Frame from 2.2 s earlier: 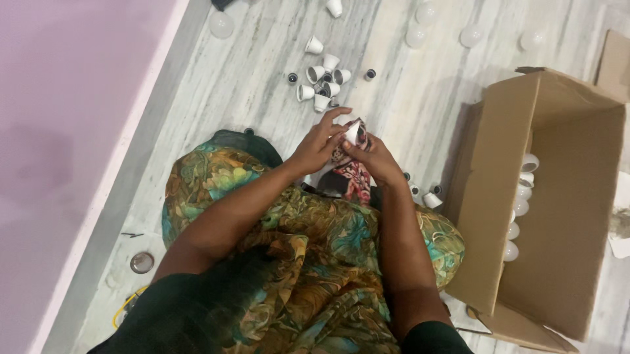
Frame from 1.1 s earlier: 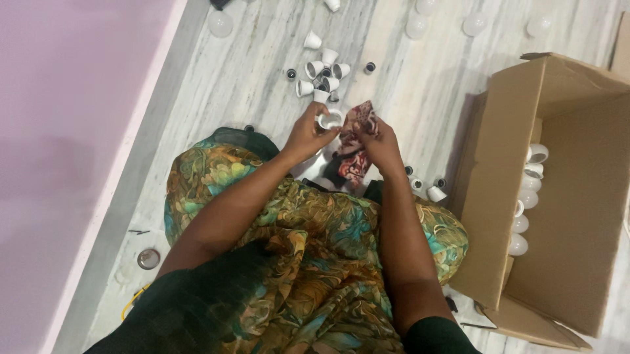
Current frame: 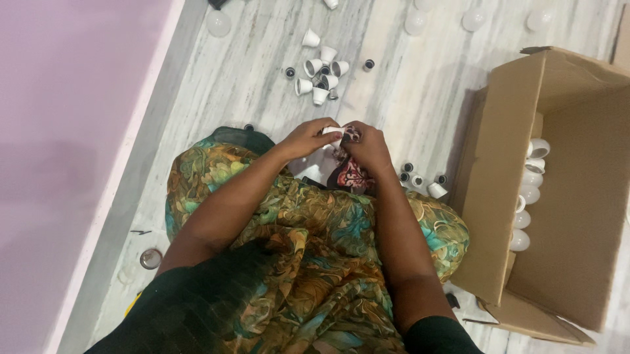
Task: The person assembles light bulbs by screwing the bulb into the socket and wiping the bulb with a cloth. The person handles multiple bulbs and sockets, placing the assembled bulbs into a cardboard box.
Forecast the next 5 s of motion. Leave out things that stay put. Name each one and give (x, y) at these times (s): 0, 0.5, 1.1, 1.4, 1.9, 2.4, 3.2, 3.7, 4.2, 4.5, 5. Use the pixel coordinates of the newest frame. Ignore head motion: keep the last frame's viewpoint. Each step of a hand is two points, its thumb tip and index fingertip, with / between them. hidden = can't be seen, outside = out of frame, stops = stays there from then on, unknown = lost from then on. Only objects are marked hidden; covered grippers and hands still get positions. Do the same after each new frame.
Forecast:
red patterned cloth: (349, 167) (346, 153) (343, 165) (344, 153) (344, 158) (346, 150) (354, 149) (459, 137) (488, 172) (418, 153) (362, 155)
white plastic bulb housing: (334, 135) (336, 130) (338, 132) (338, 128) (341, 128) (339, 125) (330, 114) (503, 109) hidden hidden hidden
left hand: (340, 136)/(339, 132) (336, 121)/(338, 124) (336, 140)/(342, 121) (334, 121)/(336, 117) (335, 132)/(341, 117) (336, 123)/(337, 114) (330, 123)/(329, 105) (335, 130)/(333, 115) (333, 139)/(333, 127) (324, 154)/(336, 140) (339, 140)/(337, 133)
right hand: (345, 142)/(346, 130) (347, 138)/(347, 121) (342, 140)/(343, 127) (344, 135)/(349, 120) (346, 133)/(352, 119) (348, 133)/(352, 116) (348, 129)/(350, 129) (475, 134)/(486, 121) (518, 144)/(527, 150) (423, 128)/(441, 123) (361, 135)/(372, 124)

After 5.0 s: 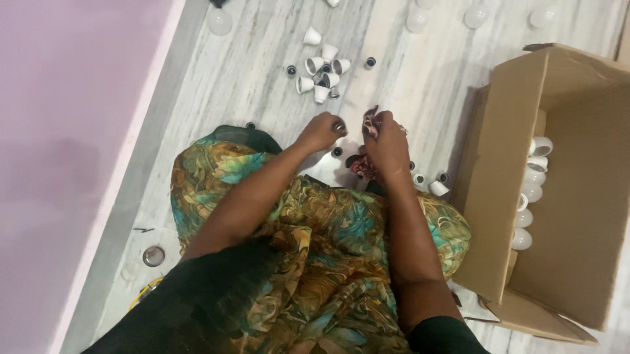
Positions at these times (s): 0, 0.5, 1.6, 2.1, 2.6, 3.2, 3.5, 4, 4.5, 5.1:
red patterned cloth: (366, 149) (334, 145) (369, 150) (363, 149) (371, 147) (349, 148) (351, 148) stops
small metal bulb cap: (339, 127) (325, 129) (354, 128) (350, 127) (338, 116) (341, 120) stops
left hand: (343, 135)/(341, 128) (332, 136)/(335, 130) (350, 136)/(354, 122) (351, 141)/(352, 117) (344, 128)/(343, 112) stops
right hand: (366, 129)/(377, 118) (336, 150)/(344, 120) (359, 132)/(360, 131) (354, 128)/(358, 126) (365, 124)/(368, 118) (353, 137)/(352, 118) (351, 138)/(353, 120) (351, 139)/(353, 126) stops

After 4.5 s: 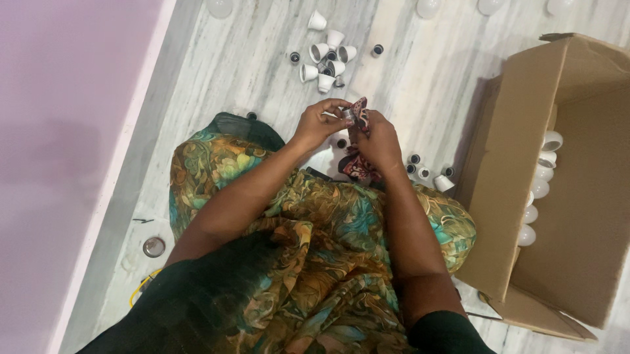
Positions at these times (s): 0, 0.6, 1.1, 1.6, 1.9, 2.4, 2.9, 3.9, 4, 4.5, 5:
red patterned cloth: (358, 143) (359, 143) (359, 145) (362, 148) (364, 140) (361, 156) (392, 151) (356, 139) (359, 141) (372, 161) (375, 157)
small metal bulb cap: (342, 144) (342, 144) (342, 144) (342, 144) (342, 144) (342, 144) (342, 144) (350, 134) (354, 136) (367, 144) (352, 130)
left hand: (349, 124)/(351, 106) (349, 126)/(350, 107) (347, 126)/(350, 107) (346, 116)/(346, 99) (347, 121)/(347, 115) (348, 131)/(358, 114) (357, 131)/(362, 124) (355, 131)/(357, 132) (356, 137)/(358, 137) (364, 151)/(365, 138) (356, 135)/(352, 125)
right hand: (356, 130)/(360, 118) (356, 130)/(360, 117) (357, 128)/(362, 115) (357, 124)/(359, 114) (354, 124)/(363, 111) (354, 131)/(352, 124) (386, 117)/(390, 118) (359, 146)/(367, 125) (356, 146)/(364, 131) (372, 149)/(367, 148) (374, 146)/(372, 143)

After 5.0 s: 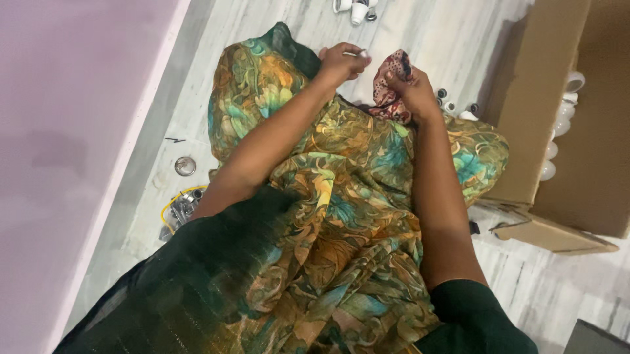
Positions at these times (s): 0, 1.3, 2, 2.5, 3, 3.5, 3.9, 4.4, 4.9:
red patterned cloth: (390, 88) (381, 113) (365, 76) (384, 56) (353, 73) (345, 74) (357, 84) (365, 74) (341, 95)
small metal bulb cap: (363, 56) hidden hidden (346, 43) (332, 45) (333, 48) (333, 47) (337, 31) (343, 30)
left hand: (368, 62)/(363, 49) (350, 33)/(342, 40) (361, 53)/(361, 43) (347, 44)/(348, 37) (346, 60)/(349, 35) (347, 60)/(342, 22) (352, 59)/(346, 24) (344, 33)/(350, 21) (343, 31)/(350, 20)
right hand: (389, 75)/(387, 72) (390, 119)/(398, 114) (365, 45)/(359, 49) (384, 44)/(388, 25) (361, 60)/(352, 36) (355, 69)/(339, 38) (357, 69)/(351, 44) (367, 66)/(358, 47) (332, 78)/(333, 49)

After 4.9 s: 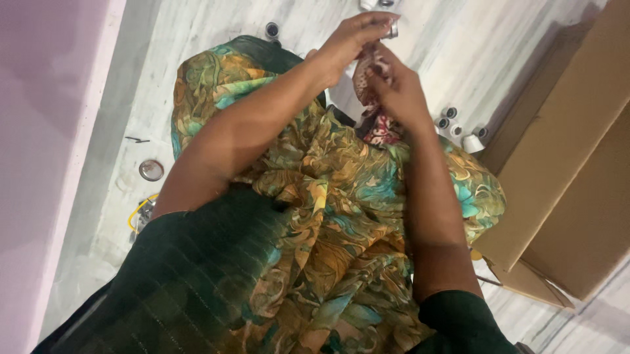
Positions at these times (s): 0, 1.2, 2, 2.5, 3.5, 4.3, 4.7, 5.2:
red patterned cloth: (375, 98) (394, 92) (529, 143) (373, 78) (426, 103) (423, 107) (419, 71) (389, 50)
white plastic bulb housing: (368, 4) (368, 4) (368, 4) (385, 17) (420, 45) (402, 56) (386, 62) (385, 53)
left hand: (388, 29)/(395, 18) (392, 38)/(397, 40) (388, 41)/(380, 15) (378, 41)/(378, 18) (323, 40)/(323, 39) (369, 43)/(381, 31) (386, 57)/(381, 50) (380, 37)/(381, 30)
right hand: (369, 79)/(375, 48) (393, 54)/(406, 42) (574, 113)/(576, 113) (369, 30)/(381, 12) (424, 63)/(428, 60) (414, 74)/(420, 62) (420, 65)/(440, 32) (392, 58)/(407, 19)

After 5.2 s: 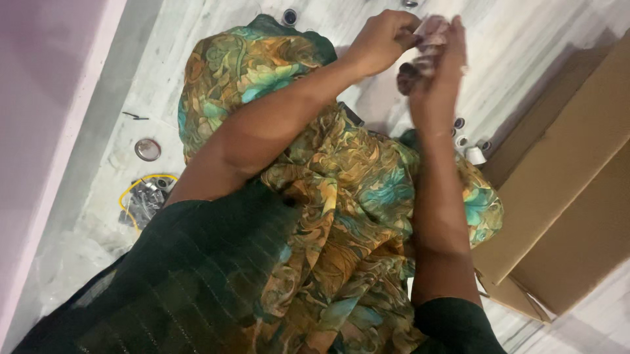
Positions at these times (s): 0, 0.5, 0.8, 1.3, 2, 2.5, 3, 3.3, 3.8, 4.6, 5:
red patterned cloth: (425, 54) (419, 71) (426, 76) (449, 90) (442, 84) (478, 66) (439, 88) (422, 87) (421, 91) (416, 100) (420, 92)
white plastic bulb housing: (427, 58) (428, 48) (436, 42) (454, 48) (448, 35) (430, 26) (429, 52) (408, 71) (430, 45) (434, 58) (430, 52)
left hand: (417, 39)/(418, 31) (418, 52)/(433, 38) (425, 49)/(435, 37) (434, 47)/(445, 38) (431, 60)/(445, 51) (424, 51)/(422, 36) (427, 69)/(432, 36) (431, 50)/(414, 59) (440, 53)/(443, 35) (419, 66)/(438, 41) (413, 52)/(439, 38)
right hand: (426, 62)/(450, 25) (421, 66)/(447, 32) (425, 66)/(447, 38) (460, 53)/(447, 45) (469, 46)/(442, 49) (491, 46)/(488, 40) (435, 68)/(444, 53) (417, 71)/(445, 37) (426, 67)/(431, 55) (422, 64)/(431, 48) (430, 60)/(439, 42)

